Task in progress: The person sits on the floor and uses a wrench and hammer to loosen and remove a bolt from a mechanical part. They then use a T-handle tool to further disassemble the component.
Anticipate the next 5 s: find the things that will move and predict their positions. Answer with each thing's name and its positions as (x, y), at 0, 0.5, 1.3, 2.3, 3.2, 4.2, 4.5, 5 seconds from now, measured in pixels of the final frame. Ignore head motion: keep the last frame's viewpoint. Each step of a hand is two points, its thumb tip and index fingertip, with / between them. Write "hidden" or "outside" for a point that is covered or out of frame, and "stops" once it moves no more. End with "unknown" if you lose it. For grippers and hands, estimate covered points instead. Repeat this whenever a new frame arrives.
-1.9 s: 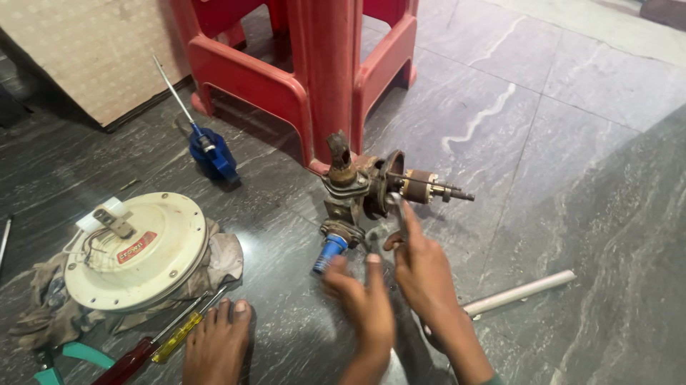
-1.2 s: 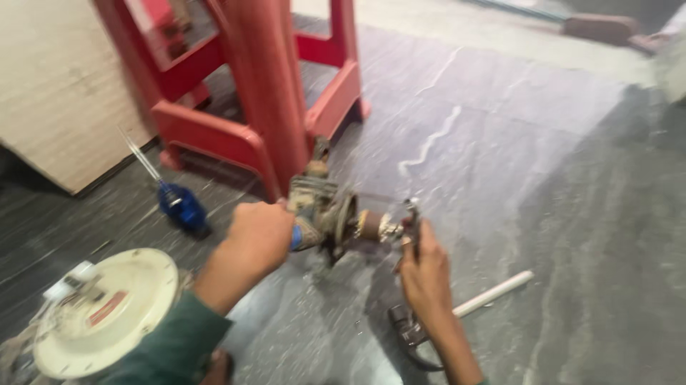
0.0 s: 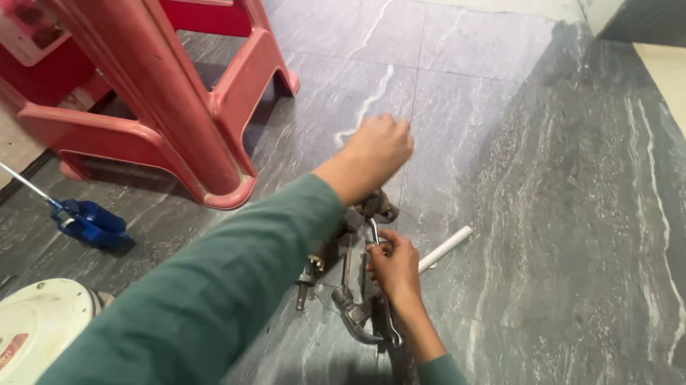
long silver ring wrench: (383, 283) (396, 279) (406, 267) (421, 285) (444, 289) (415, 314) (424, 304) (420, 308)
claw hammer with steel handle: (418, 267) (418, 267) (418, 267) (418, 267) (582, 363) (469, 345) (457, 324) (451, 315)
left hand: (392, 158)/(400, 151) (378, 204)/(385, 164) (415, 274)/(406, 272) (428, 278)/(438, 278) (453, 281)/(453, 299) (421, 295)/(441, 315) (428, 290)/(443, 304) (422, 295)/(436, 314)
right hand: (376, 246)/(377, 231) (392, 242)/(393, 230) (395, 233)/(391, 224) (437, 321)/(435, 284) (511, 368)/(520, 355) (429, 289)/(435, 294) (429, 258)/(424, 268) (417, 256)/(417, 257)

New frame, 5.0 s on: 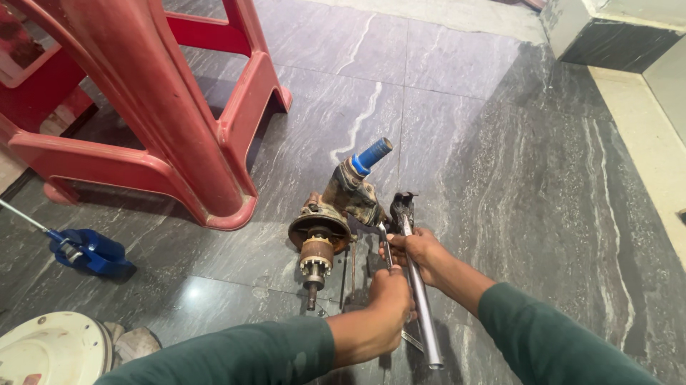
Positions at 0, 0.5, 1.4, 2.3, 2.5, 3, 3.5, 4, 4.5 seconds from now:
long silver ring wrench: (393, 278) (385, 283) (382, 285) (392, 286) (396, 287) (403, 280) (384, 285) (378, 283) (377, 282)
claw hammer with steel handle: (418, 282) (413, 285) (409, 287) (470, 319) (492, 328) (477, 310) (446, 305) (446, 308) (434, 309)
left hand: (395, 267)/(407, 282) (388, 269)/(401, 284) (386, 272)/(399, 288) (392, 277)/(406, 287) (393, 271)/(409, 281) (392, 261)/(408, 274) (383, 267)/(394, 282) (378, 276)/(389, 289) (376, 277)/(387, 291)
right hand: (391, 235)/(390, 237) (391, 242)/(395, 240) (388, 249)/(385, 248) (435, 280)/(444, 292) (451, 288)/(458, 297) (423, 250)/(431, 271) (401, 248)/(412, 267) (409, 254)/(421, 276) (401, 253)/(406, 272)

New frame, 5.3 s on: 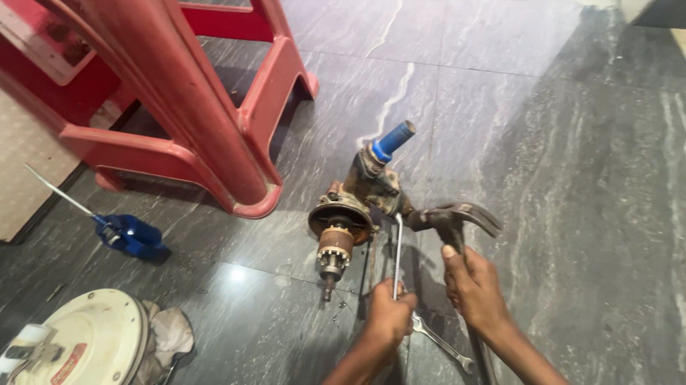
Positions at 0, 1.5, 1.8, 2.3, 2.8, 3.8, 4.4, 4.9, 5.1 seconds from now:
long silver ring wrench: (398, 273) (387, 308) (387, 308) hidden hidden hidden hidden hidden hidden
claw hammer with steel handle: (468, 305) (420, 333) (420, 333) hidden hidden hidden hidden hidden hidden
left hand: (413, 298)/(407, 294) outside/(348, 359) (294, 348)/(289, 328) outside/(70, 354) outside/(38, 384) outside outside outside outside
right hand: (450, 249)/(452, 274) (405, 270)/(404, 237) (260, 265)/(275, 228) outside/(75, 358) outside/(25, 362) outside outside outside outside

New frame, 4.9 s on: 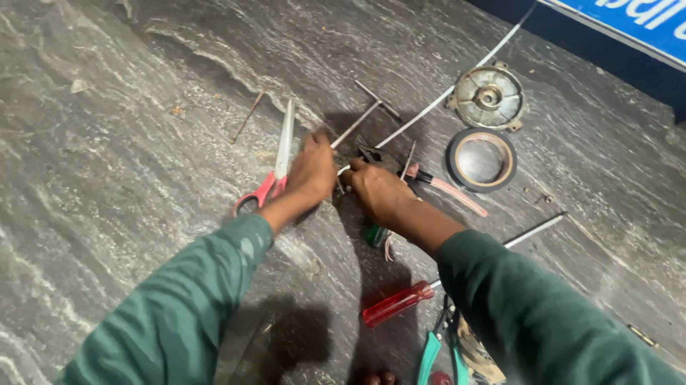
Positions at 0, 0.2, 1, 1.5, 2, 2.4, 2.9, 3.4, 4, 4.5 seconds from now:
steel T-handle wrench: (338, 141) (351, 135) (337, 63) (320, 47) (328, 41) (318, 67) (361, 126) (367, 140) (365, 154) (358, 132)
small chrome socket: (359, 179) (361, 175) (410, 188) (390, 190) (402, 189) (412, 183) (416, 168) (412, 161) (392, 135) (381, 120)
left hand: (330, 156)/(320, 139) (347, 150)/(337, 154) (327, 34)/(352, 76) (306, 3)/(332, 71) outside/(332, 70) (350, 62)/(346, 98) (391, 136)/(388, 150) (398, 143)/(393, 164) (404, 151)/(395, 167) (372, 112)/(379, 128)
right hand: (366, 194)/(344, 182) (368, 185)/(364, 172) (425, 181)/(398, 175) (403, 196)/(393, 181) (413, 196)/(404, 177) (412, 195)/(422, 154) (422, 176)/(423, 149) (426, 166)/(426, 147) (415, 168)/(414, 160) (371, 180)/(344, 198)

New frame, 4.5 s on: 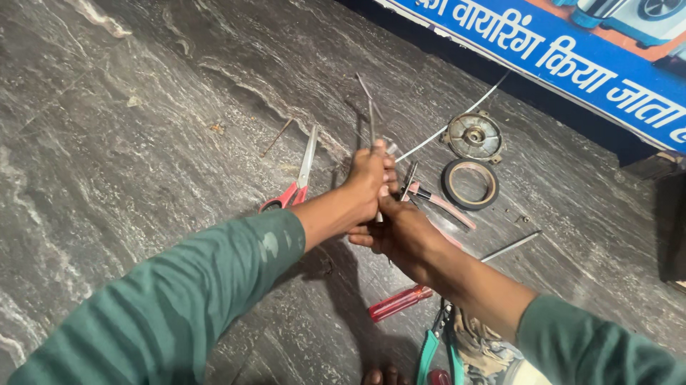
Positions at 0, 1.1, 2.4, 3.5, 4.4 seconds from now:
steel T-handle wrench: (374, 155) (360, 171) outside hidden outside
small chrome socket: (391, 150) hidden outside outside outside
left hand: (383, 144)/(389, 157) (365, 171)/(365, 186) outside outside outside
right hand: (384, 194)/(360, 207) (397, 189)/(394, 193) unknown

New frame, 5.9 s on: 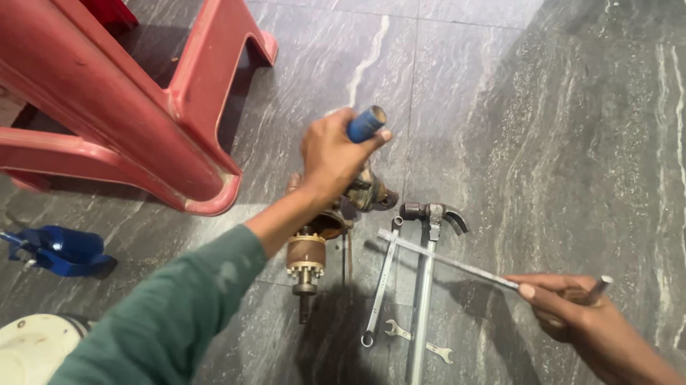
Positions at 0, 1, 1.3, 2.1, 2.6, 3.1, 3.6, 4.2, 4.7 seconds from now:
rusty pump assembly with rotor and blue pipe fitting: (332, 203) (259, 217) (288, 225) (290, 240) (298, 219) (307, 213) (310, 215) (315, 213) (309, 214)
steel T-handle wrench: (482, 274) (416, 133) (357, 145) (292, 212) (220, 191) (266, 141) (179, 162) (203, 156) (226, 155)
small chrome socket: (386, 235) (345, 181) (290, 192) (260, 264) (242, 246) (263, 222) hidden hidden hidden
left hand: (390, 135)/(364, 136) (194, 255)/(183, 248) (276, 332)/(291, 285) (294, 266)/(232, 238) (295, 232)/(275, 182) (291, 187)/(292, 188) (301, 211)/(291, 200) (315, 217)/(306, 197) (313, 222)/(300, 199)
right hand: (521, 290)/(510, 288) (433, 122)/(445, 123) (367, 129)/(388, 138) (303, 191)/(318, 188) (178, 154)/(128, 148) (255, 86)/(231, 50) (106, 134)/(131, 120) (132, 110)/(182, 125) (146, 108)/(183, 41)

